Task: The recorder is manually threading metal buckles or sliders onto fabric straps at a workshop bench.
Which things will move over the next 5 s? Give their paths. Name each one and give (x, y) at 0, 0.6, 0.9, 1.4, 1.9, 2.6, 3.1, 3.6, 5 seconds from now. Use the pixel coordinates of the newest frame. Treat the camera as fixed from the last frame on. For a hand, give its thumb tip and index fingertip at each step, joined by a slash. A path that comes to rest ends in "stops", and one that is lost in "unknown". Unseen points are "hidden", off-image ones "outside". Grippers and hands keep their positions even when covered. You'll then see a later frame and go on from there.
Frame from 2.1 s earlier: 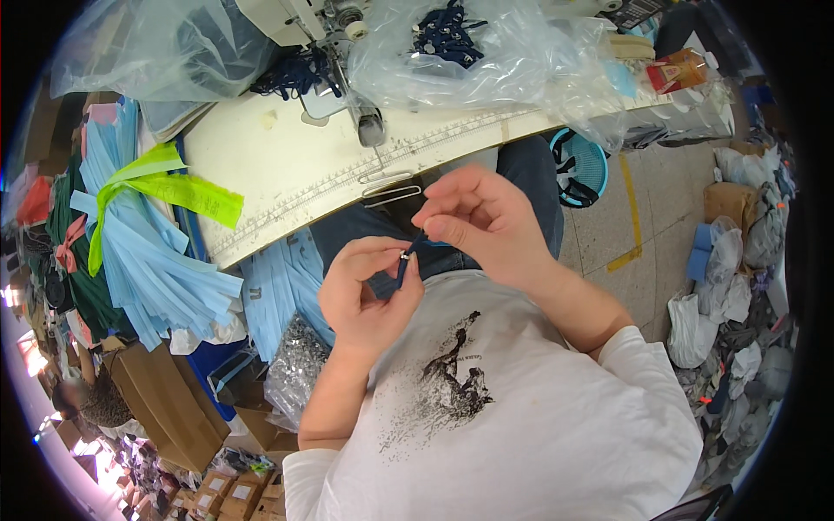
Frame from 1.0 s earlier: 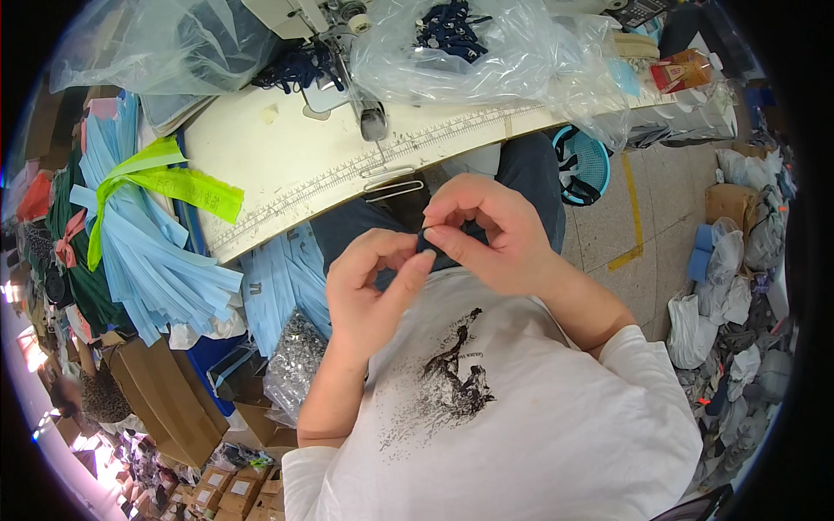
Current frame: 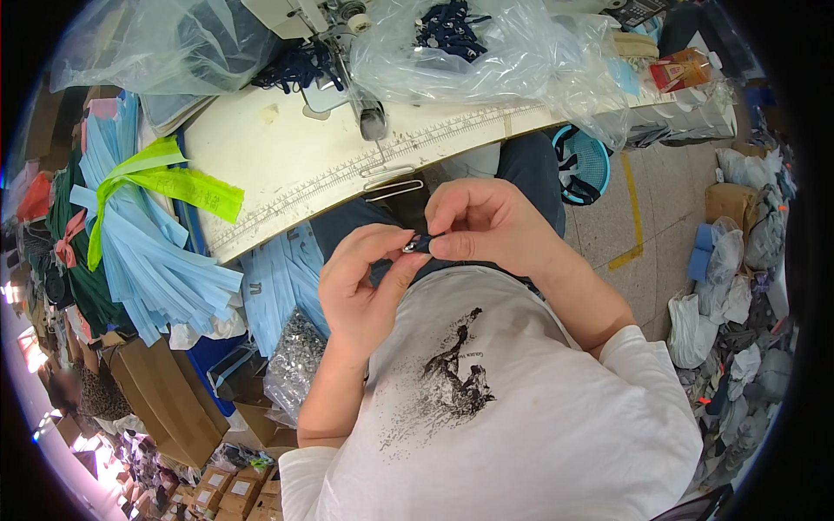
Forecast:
navy cord zipper pull: (421, 244) (440, 235) (428, 230) (425, 231) hidden hidden hidden hidden hidden
silver zipper slider: (409, 246) (429, 256) (410, 253) (420, 261) hidden hidden hidden hidden hidden
clear bag of metal sliders: (294, 367) (294, 367) (294, 367) (294, 367) (294, 367) (311, 375) (307, 379) stops
left hand: (417, 257)/(405, 237) (426, 268)/(418, 251) (414, 265)/(406, 247) (419, 273)/(414, 255) (375, 343)/(372, 334) (305, 432)/(298, 437) (291, 434)/(289, 422) (295, 404)/(279, 390) (291, 376)/(272, 360)
right hand: (441, 253)/(441, 234) (457, 205)/(445, 183) (445, 203)/(448, 190) (443, 197)/(447, 182) (430, 131)/(422, 104) (409, 275)/(401, 267) (426, 281)/(421, 274) (430, 297)/(426, 292) (432, 274)/(429, 273)

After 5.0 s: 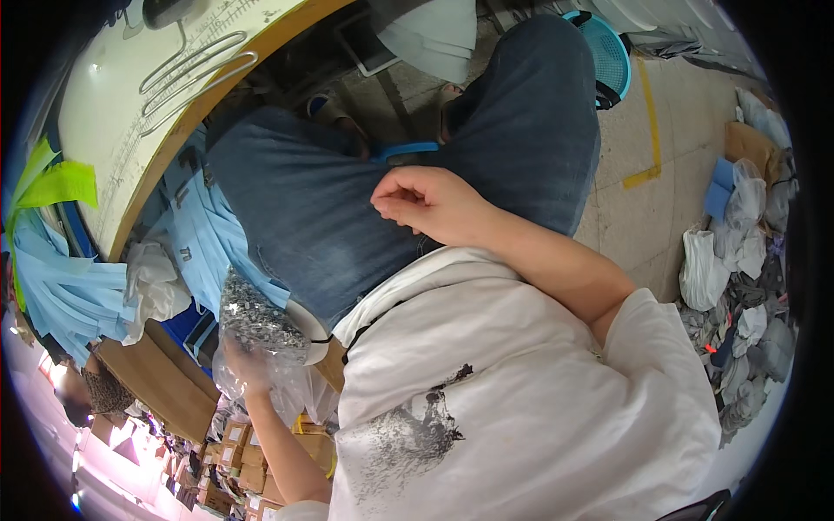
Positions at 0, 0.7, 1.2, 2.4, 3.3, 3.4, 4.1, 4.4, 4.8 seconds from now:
clear bag of metal sliders: (263, 345) (265, 342) (263, 347) (227, 360) stops
handful of metal sliders: hidden hidden hidden hidden (323, 245) (311, 250) (254, 257) (284, 232) (372, 230)
left hand: (252, 340)/(229, 326) (227, 356)/(228, 351) (266, 378)/(264, 384) (199, 462)/(210, 472) (335, 259)/(317, 272) (312, 284)/(296, 282) (338, 366)/(306, 359) (407, 377)/(371, 371) (80, 70)/(83, 48)
right hand: (382, 207)/(379, 206) (385, 178)/(382, 182) (374, 170)/(372, 177) (346, 198)/(337, 219) (291, 155)/(241, 207) (284, 172)/(238, 219) (259, 192)/(247, 239) (264, 144)/(246, 200) (318, 153)/(301, 192)

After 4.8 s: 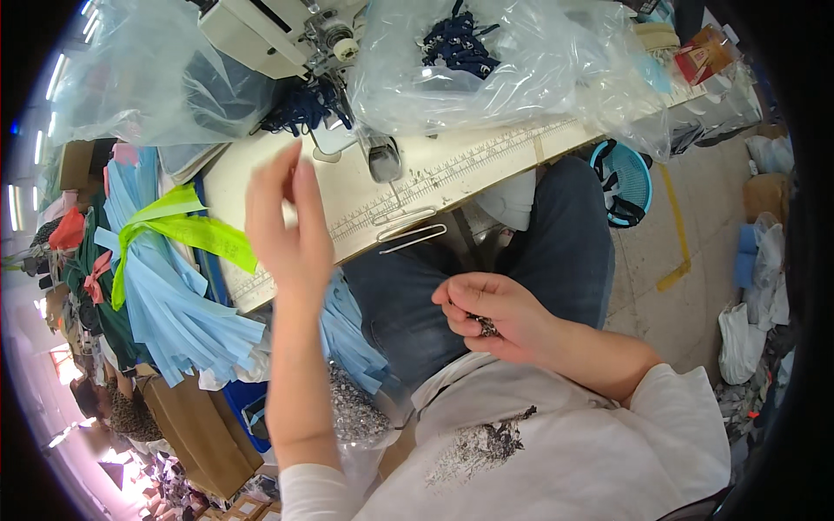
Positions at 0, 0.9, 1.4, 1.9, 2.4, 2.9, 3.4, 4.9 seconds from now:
handful of metal sliders: (485, 326) (495, 337) (514, 334) (521, 333) (515, 324) (519, 324) (517, 328) (509, 311)
pile of navy zipper pulls: (302, 107) (304, 174) (314, 193) stops
navy cord zipper pull: hidden hidden hidden (214, 176) (423, 326) (479, 391) (464, 375) (460, 325)
left hand: (307, 178)/(309, 161) (310, 182)/(293, 155) (289, 133)/(282, 132) (196, 185)/(192, 156) (415, 329)/(402, 315) (472, 388)/(471, 378) (456, 380)/(458, 371) (456, 331)/(453, 324)
right hand: (458, 282)/(445, 303) (469, 316)/(448, 323) (490, 303)/(469, 318) (496, 299)/(474, 312) (486, 298)/(465, 304) (492, 295)/(469, 304) (489, 309)/(468, 312) (478, 314)/(460, 308)

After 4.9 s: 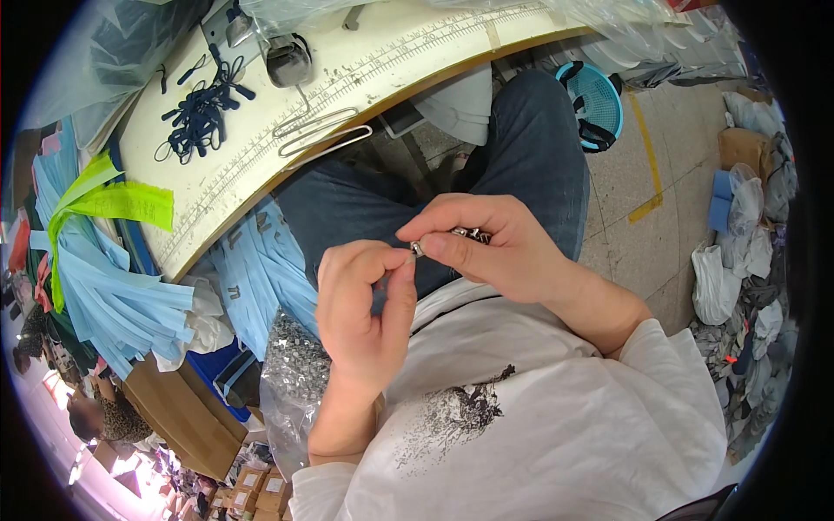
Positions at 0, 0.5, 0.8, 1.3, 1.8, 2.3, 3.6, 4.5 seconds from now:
handful of metal sliders: (472, 236) (468, 237) (475, 223) (474, 222) (476, 229) (470, 232) (489, 214) (486, 216)
navy cord zipper pull: (409, 257) (394, 264) (393, 266) (402, 255) (412, 244) (414, 246) (423, 235) (416, 238)
silver zipper slider: (417, 247) (410, 248) (402, 258) hidden hidden hidden (401, 266) (393, 270)
left hand: (405, 266)/(399, 256) (416, 267)/(399, 247) (410, 265)/(398, 251) (407, 285)/(400, 259) (406, 265)/(405, 245) (404, 265)/(400, 248) (406, 273)/(392, 260) (409, 274)/(388, 257)
right hand: (430, 241)/(407, 235) (426, 243)/(404, 234) (435, 230)/(414, 215) (440, 230)/(417, 219) (436, 237)/(419, 227) (433, 244)/(420, 229) (452, 197)/(437, 216) (448, 207)/(432, 217)

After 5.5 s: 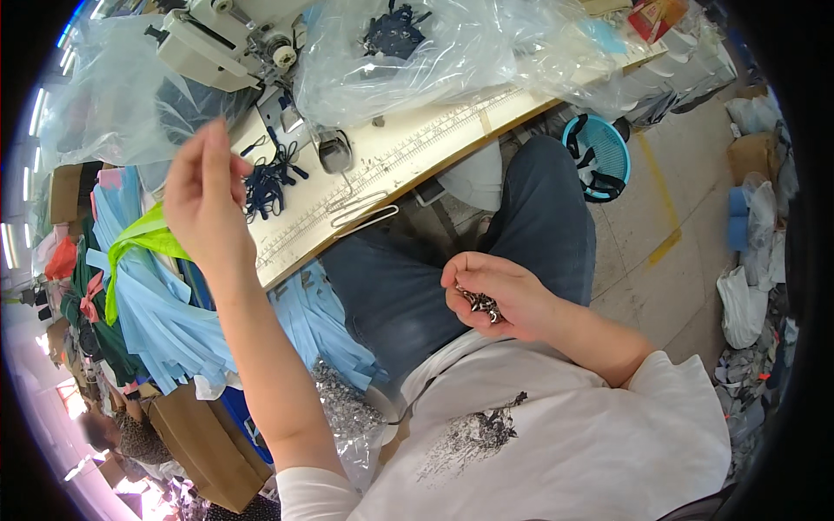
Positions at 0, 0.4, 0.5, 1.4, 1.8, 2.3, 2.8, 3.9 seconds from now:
handful of metal sliders: (482, 303) (475, 307) (480, 311) (485, 315) (478, 285) stops
navy cord zipper pull: hidden hidden hidden (216, 205) (416, 308) (426, 308) (441, 311) (437, 306)
left hand: (230, 135)/(226, 120) (302, 180)/(300, 162) (302, 176)/(300, 162) (222, 207)/(213, 191) (417, 313)/(400, 303) (428, 319)/(421, 301) (433, 318)/(431, 310) (436, 317)/(429, 308)
right hand: (463, 277)/(450, 289) (442, 296)/(435, 318) (444, 294)/(434, 315) (451, 286)/(437, 302) (454, 285)/(437, 294) (457, 301)/(450, 291) (451, 309)/(443, 294) (449, 310)/(439, 296)

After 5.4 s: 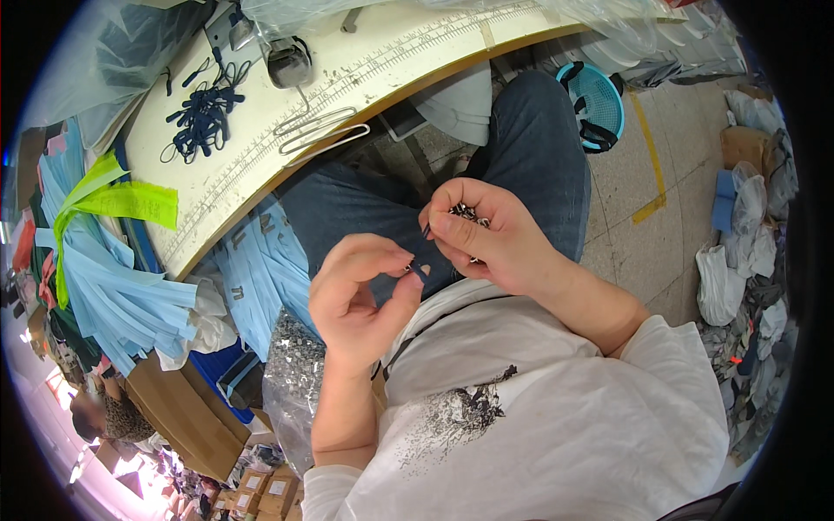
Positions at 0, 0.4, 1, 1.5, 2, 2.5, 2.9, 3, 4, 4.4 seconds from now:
handful of metal sliders: (468, 216) (468, 221) (469, 227) (465, 231) (459, 234) (469, 226) (470, 237) (469, 248) (462, 264) (455, 274)
navy cord zipper pull: (422, 237) (421, 247) (418, 246) (415, 246) (415, 248) (414, 252) (424, 244) (426, 240) hidden hidden
left hand: (412, 277)/(395, 262) (411, 276)/(407, 259) (413, 267)/(409, 246) (404, 264)/(398, 248) (404, 265)/(397, 251) (409, 267)/(397, 249) (415, 287)/(401, 268) (419, 294)/(406, 272) (201, 109)/(189, 89) (231, 101)/(227, 85)
right hand: (441, 219)/(436, 227) (438, 231)/(432, 225) (439, 239)/(433, 232) (432, 238)/(429, 237) (428, 247)/(423, 244) (434, 242)/(435, 240) (447, 202)/(434, 225) (447, 198)/(434, 221) (431, 230)/(416, 247) (424, 250)/(403, 264)

